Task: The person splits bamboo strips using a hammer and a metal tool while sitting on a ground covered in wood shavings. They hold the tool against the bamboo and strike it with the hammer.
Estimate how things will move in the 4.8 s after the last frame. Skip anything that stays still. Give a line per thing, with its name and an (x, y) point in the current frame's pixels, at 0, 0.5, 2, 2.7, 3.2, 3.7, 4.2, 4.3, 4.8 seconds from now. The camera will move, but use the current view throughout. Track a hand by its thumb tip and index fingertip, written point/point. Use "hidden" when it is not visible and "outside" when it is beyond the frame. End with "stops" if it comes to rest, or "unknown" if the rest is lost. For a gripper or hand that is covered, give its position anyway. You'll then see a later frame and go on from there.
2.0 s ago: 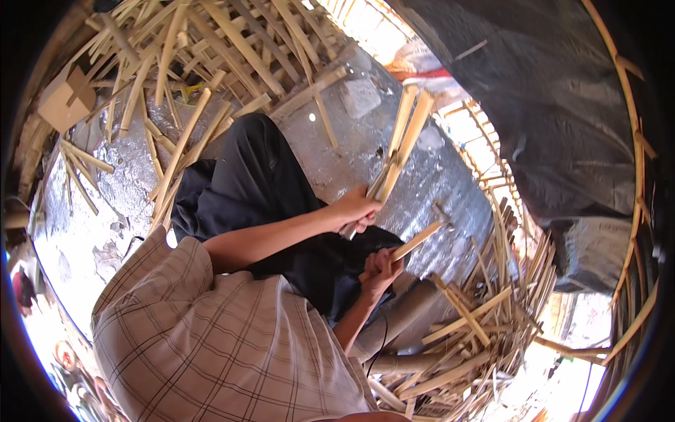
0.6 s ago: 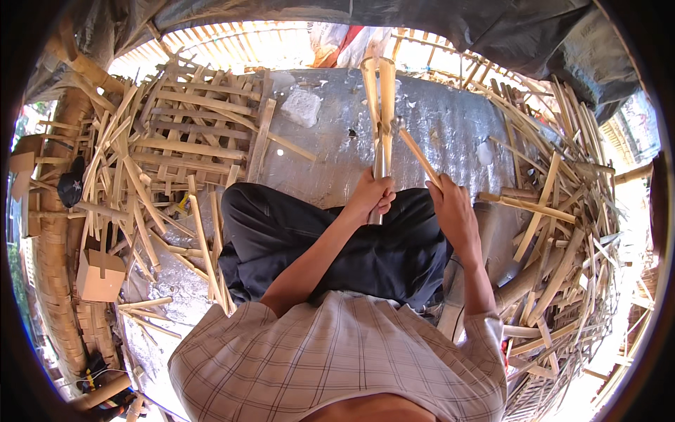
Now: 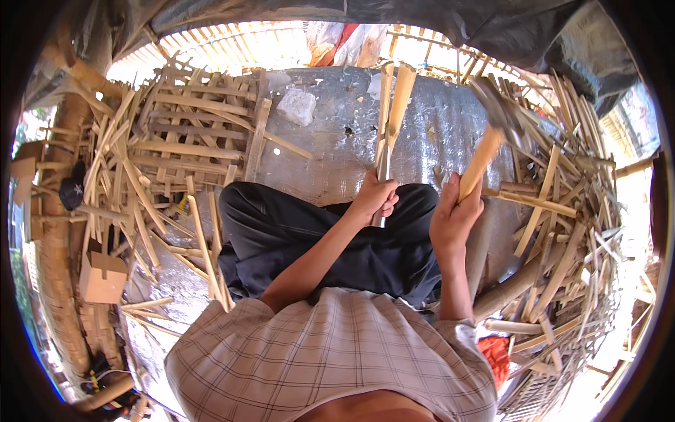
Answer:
wooden-handled hammer: (481, 158) (451, 146) (425, 170) (419, 174) (386, 189) (312, 108) (317, 119) (318, 117) (318, 112)
metal chisel: (382, 177) (370, 166) (330, 174) (360, 147) (361, 111) (360, 118) (386, 139) (383, 137) (359, 115)
wide split bamboo piece: (392, 116) (370, 108) (290, 122) (369, 97) (348, 77) (347, 76) (381, 96) (380, 96) (342, 72)
left hand: (397, 188)/(391, 183) (385, 177)/(378, 175) (348, 169)/(348, 171) (374, 140)/(375, 143) (370, 103)/(374, 108) (365, 109)/(371, 120) (394, 128)/(402, 136) (389, 128)/(398, 135) (362, 103)/(373, 112)
right hand: (445, 173)/(447, 180) (432, 171)/(436, 177) (417, 190)/(424, 194) (415, 193)/(421, 199) (386, 213)/(395, 219) (315, 120)/(323, 129) (320, 132)/(330, 135) (321, 130)/(330, 131) (321, 124)/(329, 125)

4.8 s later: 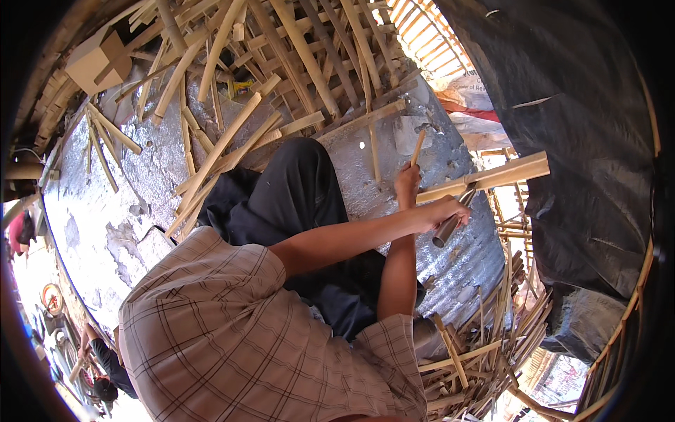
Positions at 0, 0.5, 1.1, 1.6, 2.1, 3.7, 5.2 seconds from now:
wooden-handled hammer: (417, 151) (409, 158) (370, 234) (484, 253) (470, 239) (461, 240) (499, 266)
metal chisel: (454, 216) (444, 199) (436, 207) (417, 225) (413, 232) (399, 223) (394, 221)
wide split bamboo piece: (483, 179) (472, 146) (473, 157) (470, 182) (469, 192) (461, 174) (457, 168)
left hand: (466, 214)/(463, 226) (457, 192)/(452, 202) (449, 205)/(444, 215) (425, 234)/(425, 232) (425, 237)/(418, 236) (410, 229)/(402, 228) (407, 220)/(399, 223)
right hand: (408, 161)/(411, 167) (399, 172)/(402, 179) (365, 237)/(365, 246) (458, 264)/(456, 265) (448, 255)/(448, 255) (448, 265)/(451, 268) (458, 263)/(457, 265)

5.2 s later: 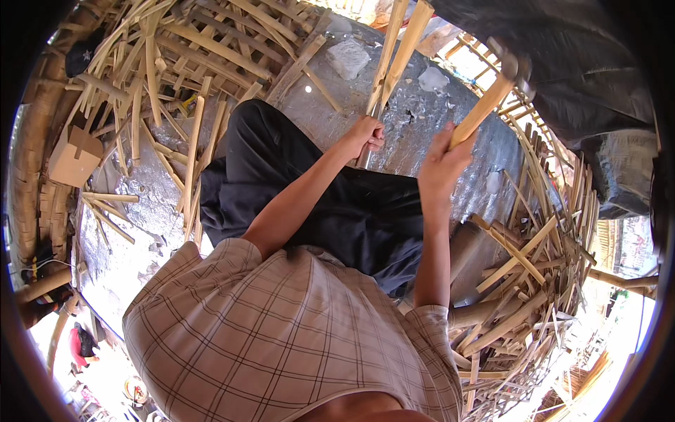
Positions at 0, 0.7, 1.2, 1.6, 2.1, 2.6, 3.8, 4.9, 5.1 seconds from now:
wooden-handled hammer: (481, 111) (408, 119) (411, 115) (389, 158) (395, 151) (413, 159) (417, 154) (417, 138) (400, 138)
metal chisel: (370, 135) (372, 132) (368, 140) (363, 141) (367, 159) (361, 158) (371, 163) (373, 147) (374, 151)
wide split bamboo piece: (397, 58) (395, 52) (398, 60) (379, 53) (427, 125) (361, 107) (422, 110) (404, 68) (416, 72)
left hand: (382, 128)/(375, 134) (381, 127)/(376, 133) (378, 138)/(370, 141) (373, 135)/(366, 139) (375, 162)/(372, 166) (369, 162)/(363, 165) (379, 166)/(379, 160) (389, 147)/(384, 149) (387, 148)/(381, 153)
right hand: (435, 128)/(440, 134) (411, 142)/(419, 142) (412, 139)/(418, 144) (393, 166)/(397, 170) (392, 162)/(391, 170) (398, 164)/(402, 169) (406, 161)/(407, 172) (405, 163)/(405, 169) (400, 158)/(403, 167)

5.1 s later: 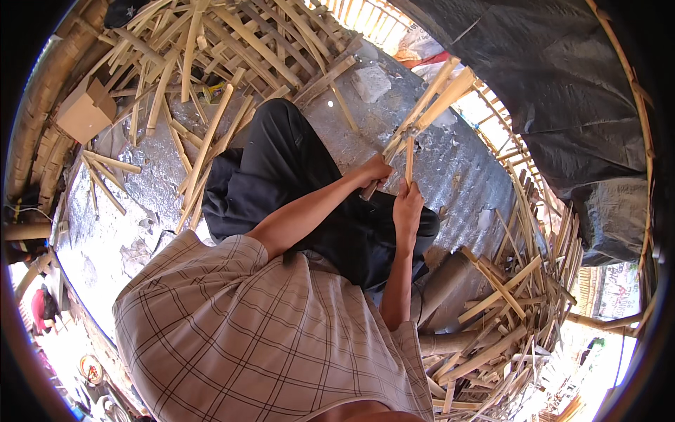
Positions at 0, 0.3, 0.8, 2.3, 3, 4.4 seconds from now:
metal chisel: (381, 172) (379, 174) (372, 168) (370, 172) (367, 176) (358, 186)
wide split bamboo piece: (430, 105) (441, 114) (410, 93) (416, 99) (412, 100) (401, 114)
left hand: (393, 171)/(387, 175) (390, 171)/(384, 172) (385, 168)/(380, 167) (382, 171)/(377, 173) (373, 180)/(368, 184) (367, 196)/(361, 196)
right hand: (406, 179)/(407, 189) (404, 184)/(406, 192) (410, 179)/(413, 185) (402, 179)/(404, 186) (402, 183)/(404, 190) (400, 115)/(402, 121)

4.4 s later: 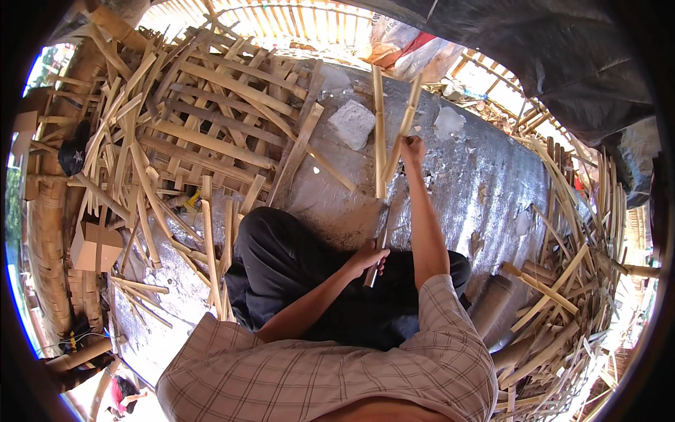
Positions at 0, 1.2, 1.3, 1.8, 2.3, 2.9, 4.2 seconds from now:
metal chisel: (378, 244) (371, 239) (375, 241) (370, 234) (373, 236) (388, 240) (397, 247)
wide split bamboo piece: (401, 137) (584, 301) (594, 347) (581, 375) (581, 375) hidden hidden
left hand: (389, 253)/(384, 253) (371, 226)/(366, 227) (369, 223)/(364, 225) (371, 216)/(368, 217) (368, 220)/(364, 221) (366, 227)/(369, 221) (380, 222)/(405, 225)
right hand: (400, 137)/(404, 142) (576, 319)/(573, 320) (591, 360)/(588, 372) (467, 238)/(467, 239) (464, 240)/(459, 237) (371, 244)/(380, 241) (370, 260)/(365, 249)

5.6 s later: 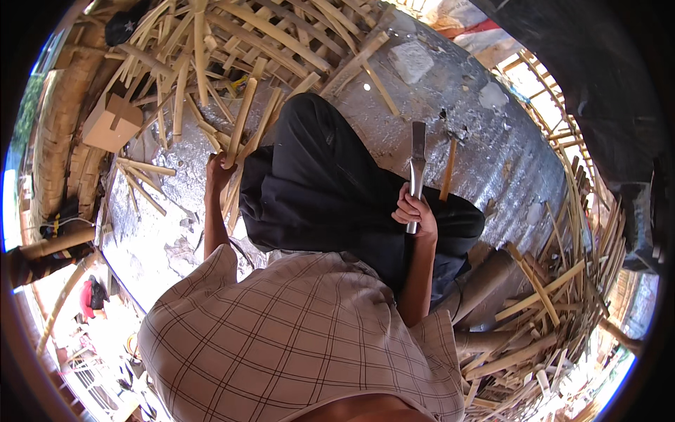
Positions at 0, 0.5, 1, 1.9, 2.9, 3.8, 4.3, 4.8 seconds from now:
wooden-handled hammer: (448, 169) (448, 169) (448, 169) (445, 151) (448, 153) (445, 150) (442, 149) (432, 148)
metal chisel: (417, 174) (414, 178) (374, 132) (380, 155) stops
long narrow bamboo strip: (236, 132) (214, 111) (225, 80) (373, 82) (407, 79) (362, 104) (362, 104) (341, 132)
left hand: (234, 164)/(228, 157) (206, 161)/(201, 161) (215, 135)/(206, 130) (343, 79)/(343, 74) (407, 67)/(393, 49) (426, 43)/(411, 29) (224, 121)/(221, 104) (260, 130)/(270, 119)
right hand: (409, 194)/(406, 197) (401, 181)/(401, 185) (386, 147)/(390, 137) (432, 162)/(448, 160) (434, 162)/(447, 159) (433, 160)/(441, 155) (432, 159)/(440, 156) (421, 163)/(432, 153)

